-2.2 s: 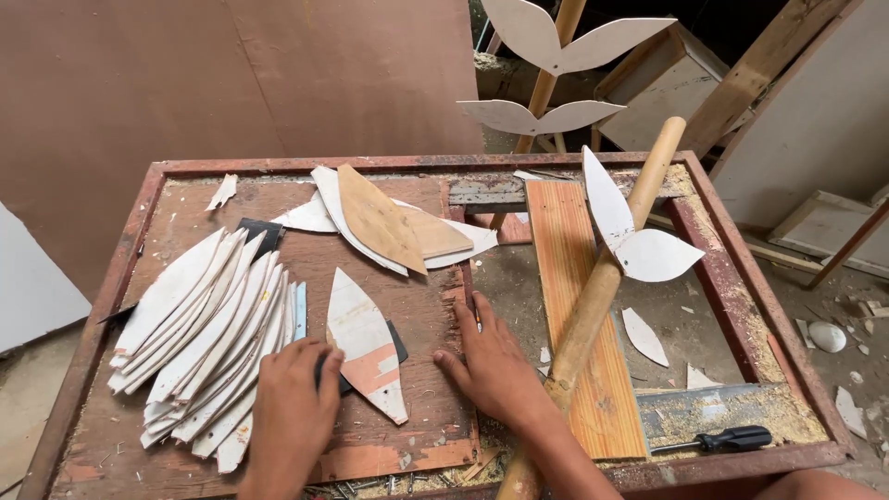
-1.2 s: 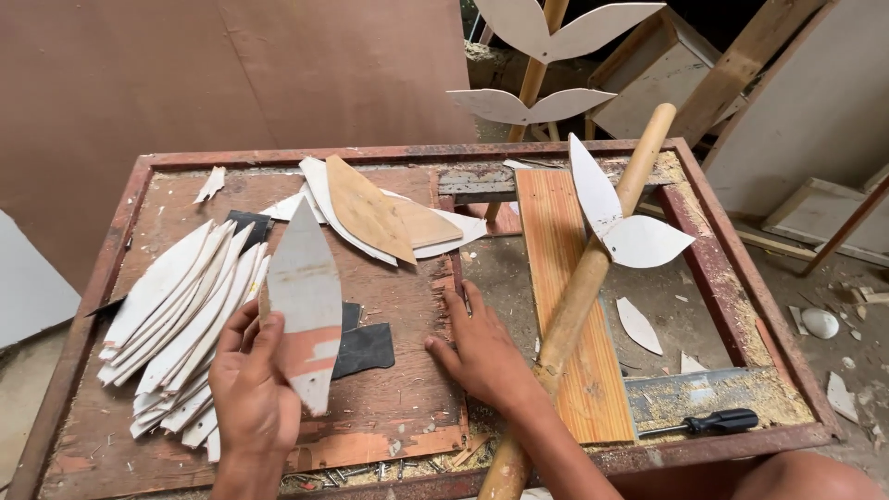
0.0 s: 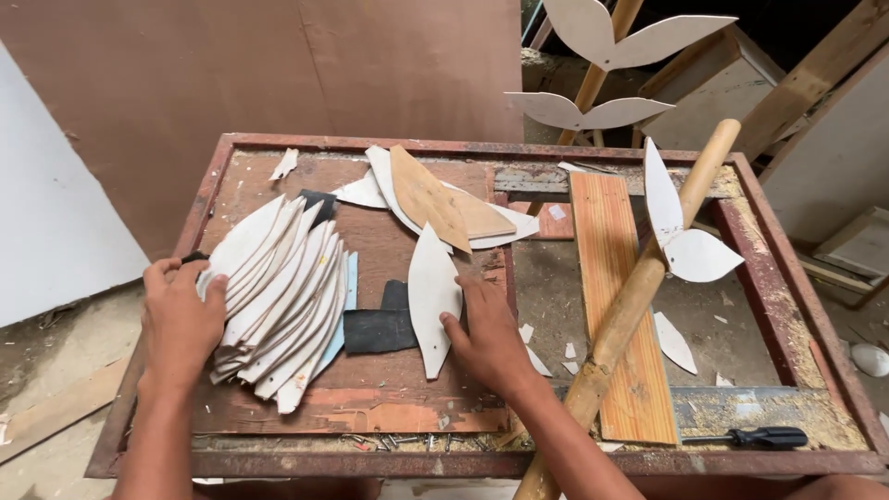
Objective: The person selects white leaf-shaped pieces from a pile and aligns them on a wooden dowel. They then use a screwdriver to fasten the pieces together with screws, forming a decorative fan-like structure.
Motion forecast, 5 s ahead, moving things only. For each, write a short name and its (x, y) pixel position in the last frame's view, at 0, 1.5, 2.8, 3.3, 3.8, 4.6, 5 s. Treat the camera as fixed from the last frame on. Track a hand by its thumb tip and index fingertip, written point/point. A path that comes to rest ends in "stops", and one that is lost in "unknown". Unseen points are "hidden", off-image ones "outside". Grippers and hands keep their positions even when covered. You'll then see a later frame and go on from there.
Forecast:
white leaf-shaped piece with orange patch on one side: (433, 299) (429, 301) (703, 263) (700, 258) stops
white leaf-shaped piece with reddish back: (242, 242) (182, 223) hidden hidden (202, 262) (193, 265) (206, 261)
plain white leaf-shaped piece: hidden (249, 238) (253, 269) stops
left hand: (218, 278)/(209, 267) (162, 269)/(167, 279) unknown
right hand: (444, 316)/(458, 279) (412, 334)/(451, 263) (699, 292)/(703, 296) (695, 283)/(702, 289) (686, 282)/(688, 286) (689, 282)/(690, 286) (703, 286)/(702, 275)

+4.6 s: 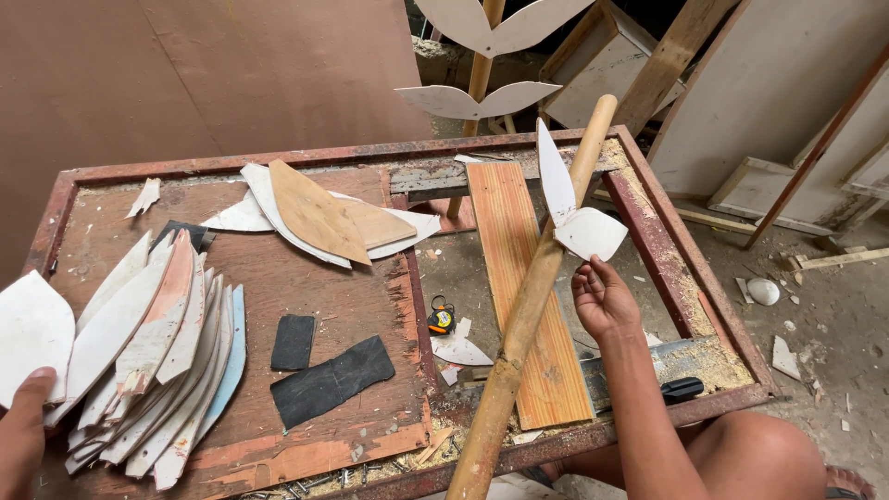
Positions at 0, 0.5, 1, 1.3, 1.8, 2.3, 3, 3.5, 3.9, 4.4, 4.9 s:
white leaf-shaped piece with orange patch on one side: (590, 235) (589, 238) (542, 319) (528, 327) (526, 323) (506, 324) (558, 343) (572, 353) (573, 361) (569, 367) (569, 368)
white leaf-shaped piece with reddish back: (32, 337) (53, 329) outside outside hidden hidden hidden hidden hidden hidden hidden
plain white leaf-shaped piece: (111, 326) (111, 326) (111, 326) (101, 329) outside (388, 322) (451, 320) (494, 297) (489, 315) (491, 312) (501, 312)
left hand: (49, 366)/(67, 376) (39, 366)/(13, 371) (19, 369)/outside (82, 384)/(55, 430) (114, 381)/(77, 340) (435, 390)/(434, 374) (472, 381)/(478, 369) (508, 357)/(508, 355) (509, 369)/(507, 369) (504, 370)/(501, 370) (504, 374)/(503, 373)
right hand: (591, 259)/(594, 262) (598, 264)/(598, 253) (567, 341)/(548, 304) (552, 350)/(535, 310) (543, 360)/(532, 324) (521, 363)/(530, 340) (561, 377)/(581, 377) (564, 378)/(568, 361) (558, 383)/(563, 368) (551, 387)/(556, 380) (551, 389)/(552, 380)

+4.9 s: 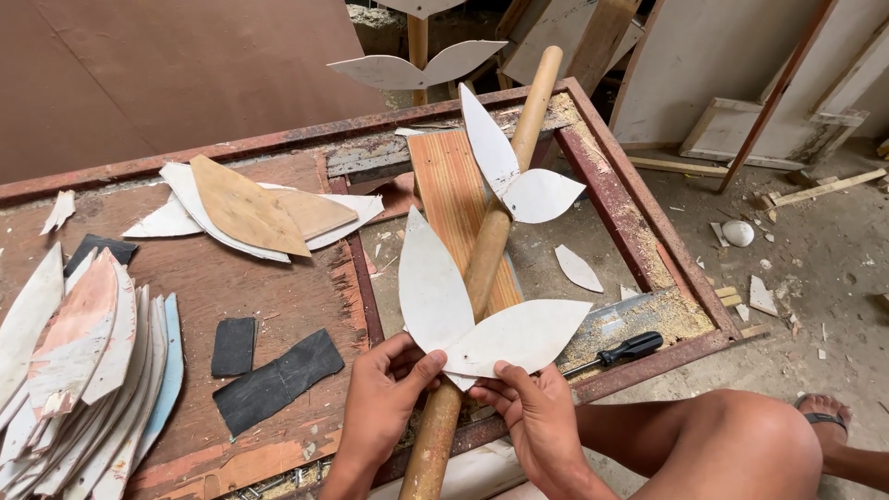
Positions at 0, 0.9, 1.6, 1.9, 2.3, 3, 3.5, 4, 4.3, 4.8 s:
white leaf-shaped piece with orange patch on one side: (517, 337) (545, 315) (528, 323) (526, 324) (519, 326) (530, 314) (528, 317) (411, 303) (427, 311) (465, 318)
plain white leaf-shaped piece: (433, 289) (422, 287) (424, 289) (427, 285) (291, 373) (283, 376) stops
left hand: (444, 353)/(445, 351) (424, 332)/(432, 339) (429, 339)/(433, 359) (424, 342)/(427, 358) (285, 400)/(275, 411) (468, 397)/(452, 432) (510, 442)/(498, 461) (421, 325)/(427, 331) (427, 321)/(433, 335) (451, 321)/(454, 350)
right hand: (499, 361)/(502, 352) (536, 339)/(549, 334) (516, 355)/(531, 336) (517, 356)/(533, 337) (511, 363)/(525, 344) (526, 360)/(533, 326) (542, 338)/(528, 352) (463, 412)/(458, 434) (455, 442)/(488, 464) (477, 471)/(488, 469)

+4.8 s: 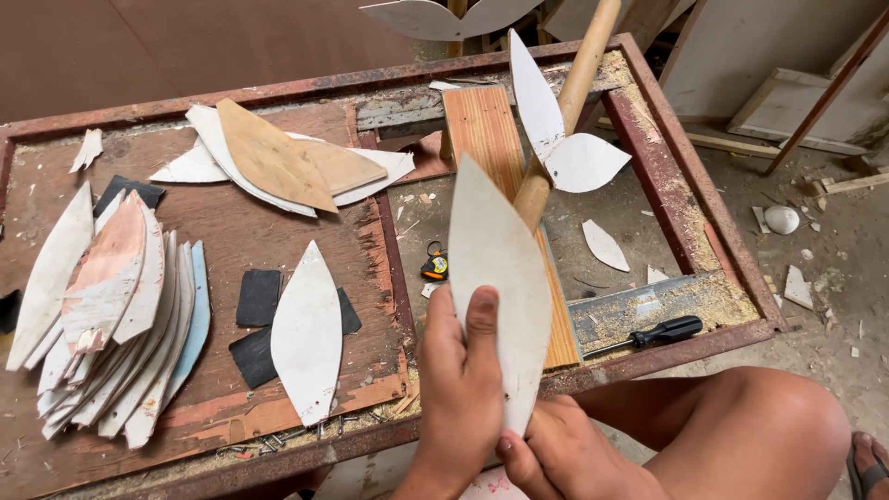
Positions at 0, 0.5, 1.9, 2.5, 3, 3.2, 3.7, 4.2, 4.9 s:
white leaf-shaped piece with orange patch on one side: (499, 289) (511, 306) (477, 270) (418, 265) (363, 261) (366, 279) (475, 356) (517, 312) (544, 285)
plain white leaf-shaped piece: (307, 332) (307, 332) (307, 332) (307, 332) (307, 332) (307, 332) (307, 332) (312, 330) (418, 266)
left hand: (486, 291)/(487, 322) (496, 299)/(494, 335) (464, 291)/(464, 288) (406, 253)/(435, 264) (335, 280)/(335, 236) (345, 299)/(344, 263) (430, 359)/(454, 334) (310, 350)/(254, 345) (424, 310)/(417, 279)
right hand: (502, 446)/(510, 443) (487, 450)/(500, 451) (502, 410)/(522, 458) (495, 450)/(505, 486) unknown

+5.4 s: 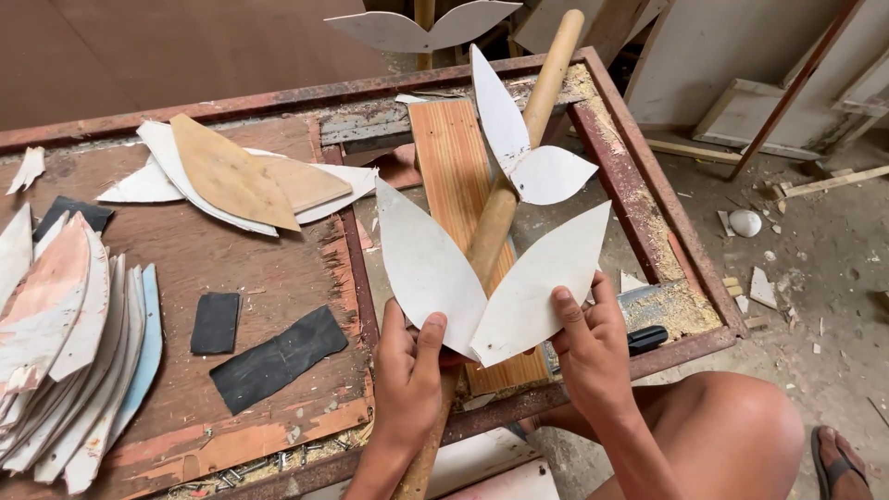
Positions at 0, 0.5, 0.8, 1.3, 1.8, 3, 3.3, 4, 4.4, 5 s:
white leaf-shaped piece with orange patch on one side: (542, 285) (536, 292) (533, 293) (528, 297) (526, 299) (525, 302) (523, 302) (527, 301) (550, 288) (551, 292)
plain white leaf-shaped piece: (428, 268) (440, 269) (442, 269) (445, 269) (444, 270) (440, 266) (439, 265) (445, 264) (488, 235) (489, 237)
left hand: (436, 315)/(435, 319) (439, 316)/(439, 328) (440, 317)/(436, 335) (443, 319)/(445, 321) (440, 320)/(443, 309) (471, 348)/(443, 303) (469, 347)/(440, 307) (471, 336)/(445, 304) (498, 361)/(498, 358) (506, 358)/(509, 363)
right hand: (562, 290)/(564, 277) (556, 300)/(559, 282) (552, 301)/(553, 286) (548, 303)/(550, 286) (550, 304)/(551, 280) (544, 307)/(543, 280) (542, 308)/(542, 286) (497, 344)/(488, 328) (530, 319)/(539, 334) (528, 324)/(539, 339)

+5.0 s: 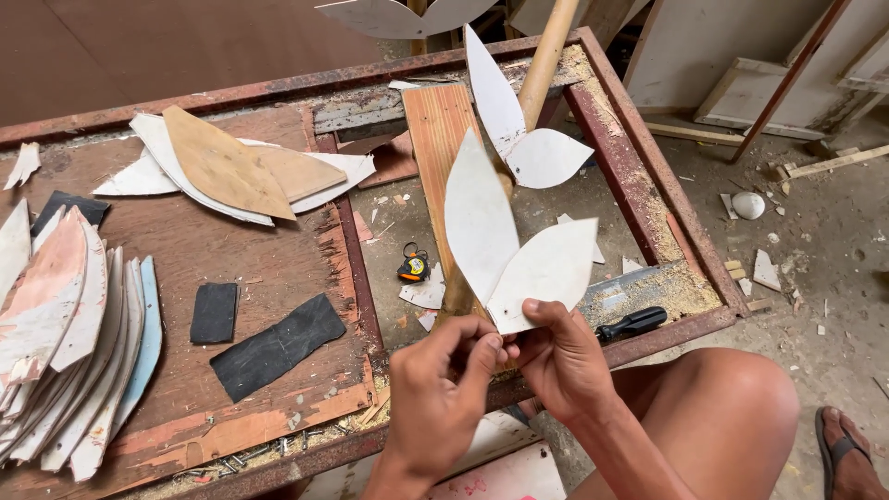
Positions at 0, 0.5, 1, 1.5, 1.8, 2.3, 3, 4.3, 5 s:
white leaf-shaped piece with orange patch on one side: (545, 274) (599, 269) (611, 281) (574, 268) (581, 266) (597, 290) (555, 261) (555, 264) (574, 279)
plain white leaf-shaped piece: (479, 218) (492, 202) (495, 249) (496, 203) (501, 196) (449, 290) (463, 204) (467, 198) (482, 198)
left hand: (498, 338)/(501, 343) (486, 352)/(464, 361) (504, 385)/(501, 394) (491, 357)/(492, 354) (490, 344)/(492, 346) (483, 394)/(490, 393) (488, 367)/(476, 361) (483, 370)/(481, 376) (456, 359)/(457, 375)
right hand: (522, 305)/(533, 321) (534, 323)/(552, 338) (551, 347)/(545, 316) (540, 310)/(539, 286) (537, 311)/(552, 320) (523, 367)/(516, 346) (527, 316)/(520, 293) (525, 313)/(521, 285) (514, 328)/(522, 305)

